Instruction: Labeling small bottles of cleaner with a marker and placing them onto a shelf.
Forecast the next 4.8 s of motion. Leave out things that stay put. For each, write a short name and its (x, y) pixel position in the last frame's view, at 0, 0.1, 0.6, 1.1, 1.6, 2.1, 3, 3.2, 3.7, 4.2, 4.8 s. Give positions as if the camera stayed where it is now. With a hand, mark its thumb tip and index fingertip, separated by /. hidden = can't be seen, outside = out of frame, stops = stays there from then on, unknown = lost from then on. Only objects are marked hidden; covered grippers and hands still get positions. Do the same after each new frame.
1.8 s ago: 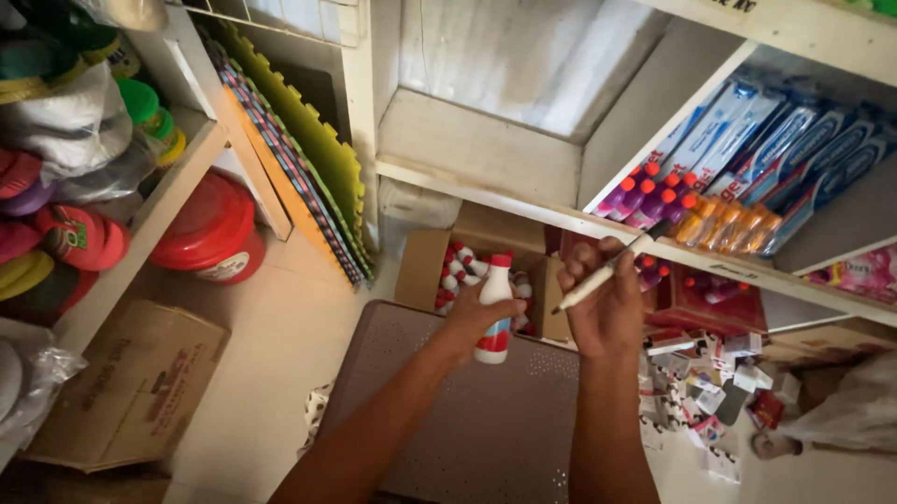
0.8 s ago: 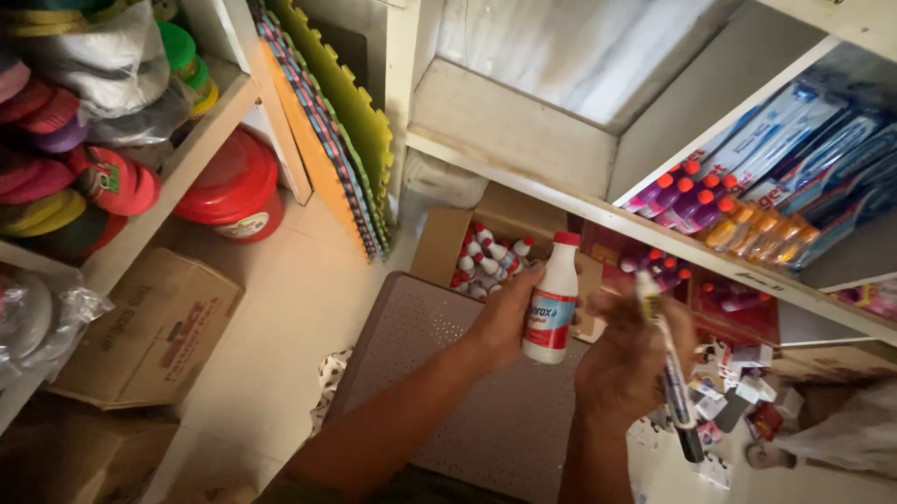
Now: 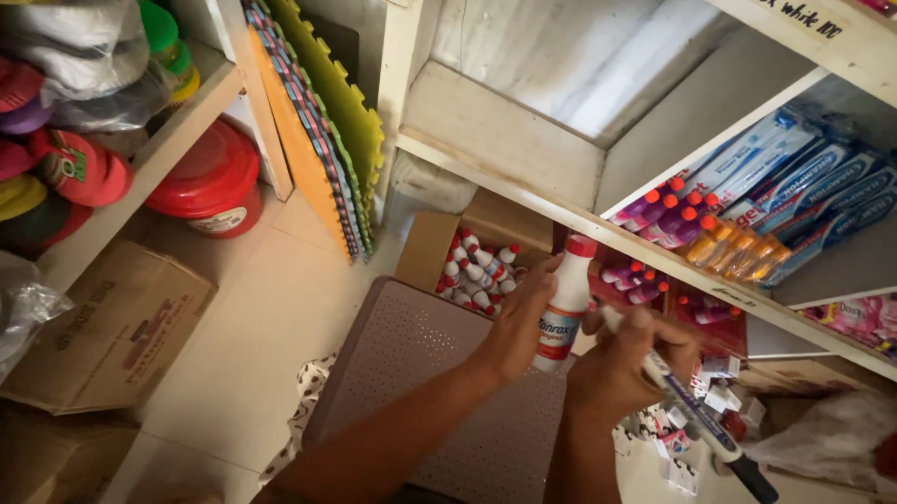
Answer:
white marker with black cap: (683, 400) (677, 404) (663, 404) (664, 398) (675, 398) (666, 399) (669, 354) (624, 347) (541, 212) (510, 183) (493, 94)
small white bleach bottle with red cap: (562, 305) (566, 303) (567, 293) (568, 299) (561, 313) (558, 313) (529, 291) (514, 273) (502, 232) (483, 219) (470, 130)
left hand: (546, 276)/(566, 260) (557, 282)/(568, 256) (544, 275)/(574, 260) (548, 279)/(572, 262) (543, 276)/(577, 288) (539, 277)/(575, 275) (520, 262)/(549, 266) (514, 259)/(534, 252) (513, 242)/(507, 218) (473, 220)/(480, 223) (451, 225)/(459, 234)
right hand: (636, 310)/(640, 323) (649, 321)/(651, 332) (633, 317)/(630, 329) (631, 308)/(636, 322) (640, 314)/(641, 327) (626, 309)/(630, 323) (646, 303)/(642, 309) (586, 305)/(584, 315) (519, 215)/(522, 196) (498, 190)/(503, 188) (484, 106)/(494, 110)

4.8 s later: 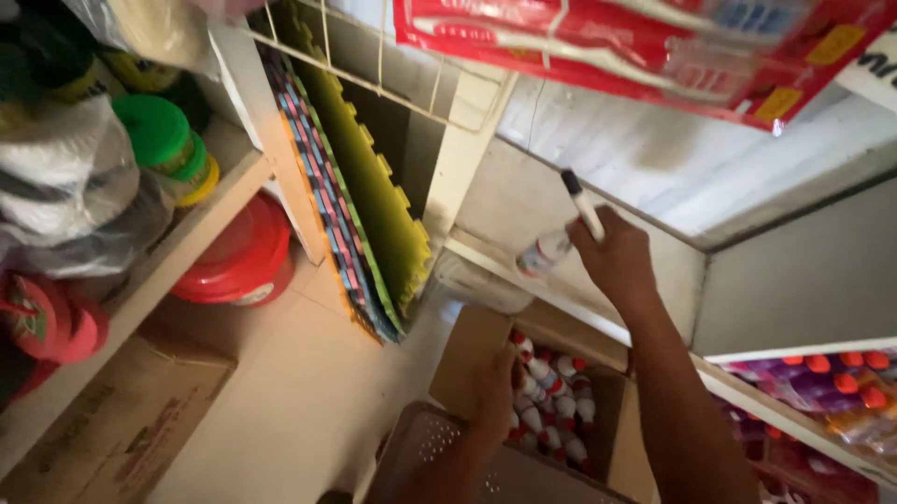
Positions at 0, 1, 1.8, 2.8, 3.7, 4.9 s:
white marker with black cap: (584, 207) (525, 139) (530, 178) (558, 216) (512, 185) (528, 362)
small white bleach bottle with red cap: (548, 251) (511, 173) (503, 150) (493, 159) (478, 168) (476, 167)
left hand: (511, 346)/(519, 358) (518, 195)/(496, 157) (501, 161)/(491, 130) (494, 179)/(481, 150) (485, 212)/(482, 177) (475, 378)/(467, 377)
right hand: (571, 224)/(583, 226) (515, 150)/(528, 149) (513, 173)/(509, 157) (537, 214)/(525, 203) (490, 196)/(486, 177) (529, 375)/(540, 370)

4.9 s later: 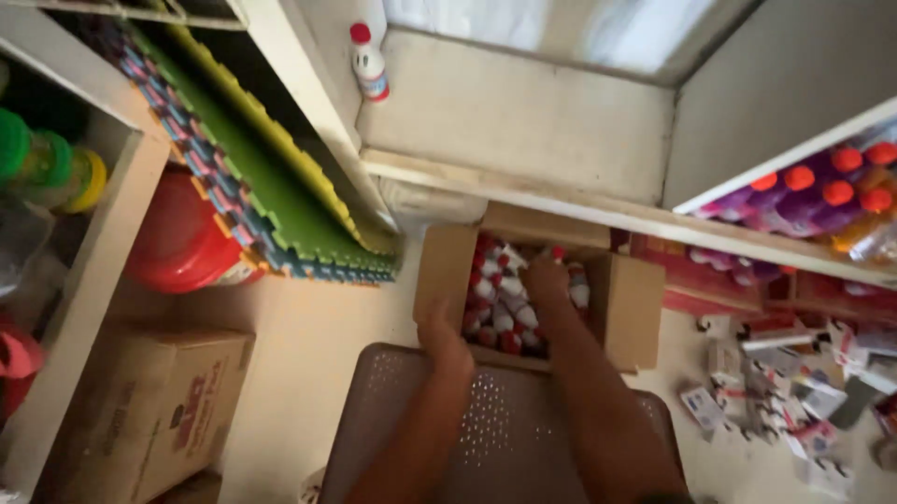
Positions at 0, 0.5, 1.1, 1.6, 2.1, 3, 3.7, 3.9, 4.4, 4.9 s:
white marker with black cap: (516, 259) (506, 258) (541, 247) (609, 349) outside outside outside outside outside outside
small white bleach bottle with red cap: hidden hidden hidden (550, 380) (517, 416) outside outside outside outside outside
left hand: (445, 291)/(443, 291) (454, 296)/(452, 289) (502, 304)/(502, 298) (499, 350)/(491, 313) (479, 405)/(537, 413) outside/(606, 491) outside outside outside outside
right hand: (519, 271)/(531, 264) (504, 254)/(512, 241) (532, 262)/(540, 246) (578, 372)/(587, 341) outside outside outside outside outside outside

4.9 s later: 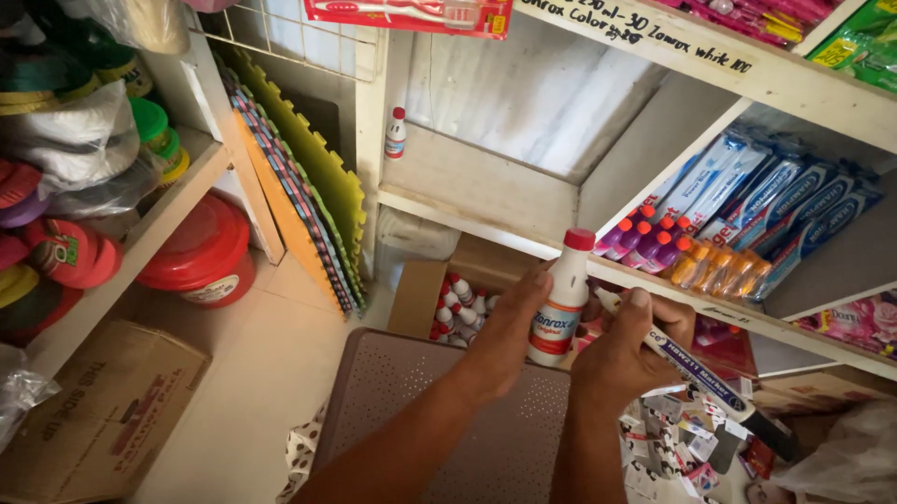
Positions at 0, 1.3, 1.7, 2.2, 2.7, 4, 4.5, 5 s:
white marker with black cap: (695, 371) (677, 357) (672, 307) (525, 230) (469, 178) (437, 156) (430, 153) (450, 169)
small white bleach bottle with red cap: (561, 300) (556, 297) (520, 279) (465, 193) (442, 149) (399, 138) stops
left hand: (544, 277)/(575, 269) (531, 274)/(564, 273) (509, 272)/(542, 275) (472, 212)/(483, 215) (449, 181)/(447, 167) (415, 179)/(400, 166) (415, 172)/(405, 161) (415, 193)/(410, 183)
right hand: (643, 296)/(638, 307) (619, 285)/(619, 296) (630, 262)/(611, 266) (490, 235)/(490, 225) (446, 194)/(453, 191) (420, 175)/(415, 165) (416, 171)/(410, 161) (437, 186)/(429, 177)

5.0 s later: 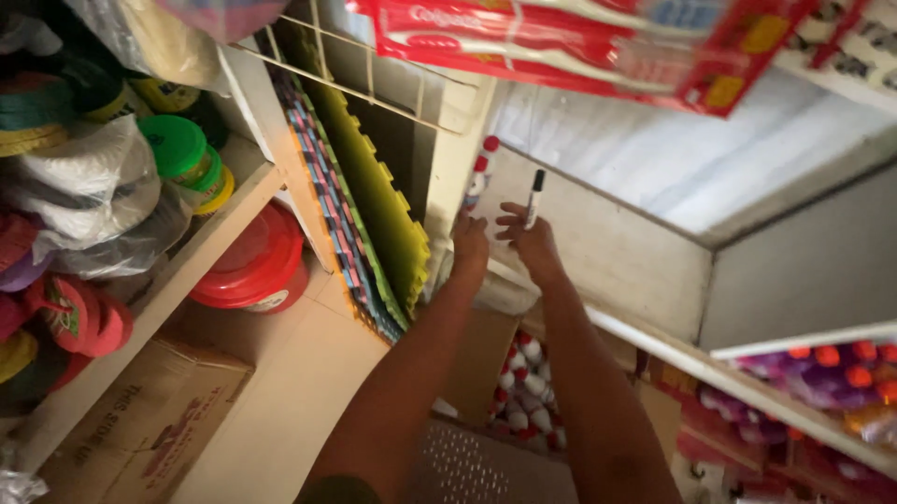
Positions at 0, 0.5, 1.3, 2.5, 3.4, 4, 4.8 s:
white marker with black cap: (534, 202) (570, 348) (547, 355) (652, 485) outside outside outside
small white bleach bottle with red cap: hidden hidden hidden (541, 383) outside outside outside
left hand: (482, 220)/(477, 203) (462, 345)/(474, 337) (472, 364)/(475, 353) (558, 385)/(555, 371) (622, 458)/(661, 489) (644, 490)/outside outside
right hand: (513, 223)/(504, 207) (567, 375)/(572, 377) (555, 367)/(556, 363) (674, 471)/(629, 455) outside outside outside

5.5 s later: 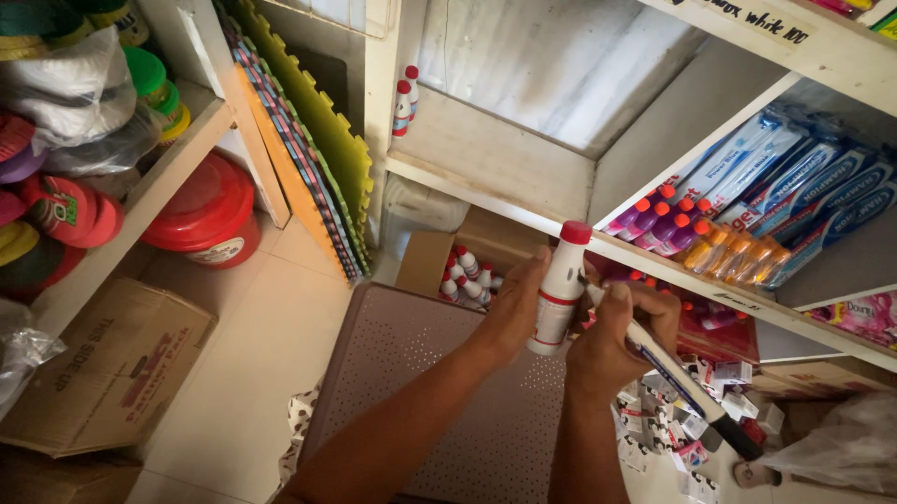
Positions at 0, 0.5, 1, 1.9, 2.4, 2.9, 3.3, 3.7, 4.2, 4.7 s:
white marker with black cap: (673, 371) (684, 313) (572, 212) (446, 135) (425, 139) (422, 137) (419, 134) (422, 133) (432, 135) (426, 129)
small white bleach bottle with red cap: (559, 288) (540, 285) (493, 214) (443, 128) (428, 132) (414, 128) (409, 125) (410, 127) (402, 126) (405, 119)
left hand: (539, 251)/(567, 276) (522, 242)/(562, 285) (500, 215)/(498, 200) (429, 148)/(421, 133) (422, 155)/(414, 136) (417, 152)/(407, 135) (416, 154)/(402, 141) (415, 154)/(402, 141) (417, 150)/(397, 146) (418, 146)/(404, 138)
right hand: (621, 286)/(623, 304) (659, 275)/(645, 278) (538, 224)/(535, 214) (435, 147)/(445, 132) (423, 149)/(432, 140) (419, 148)/(420, 135) (413, 143)/(417, 131) (416, 142)/(417, 135) (420, 150)/(417, 138) (414, 148)/(408, 138)

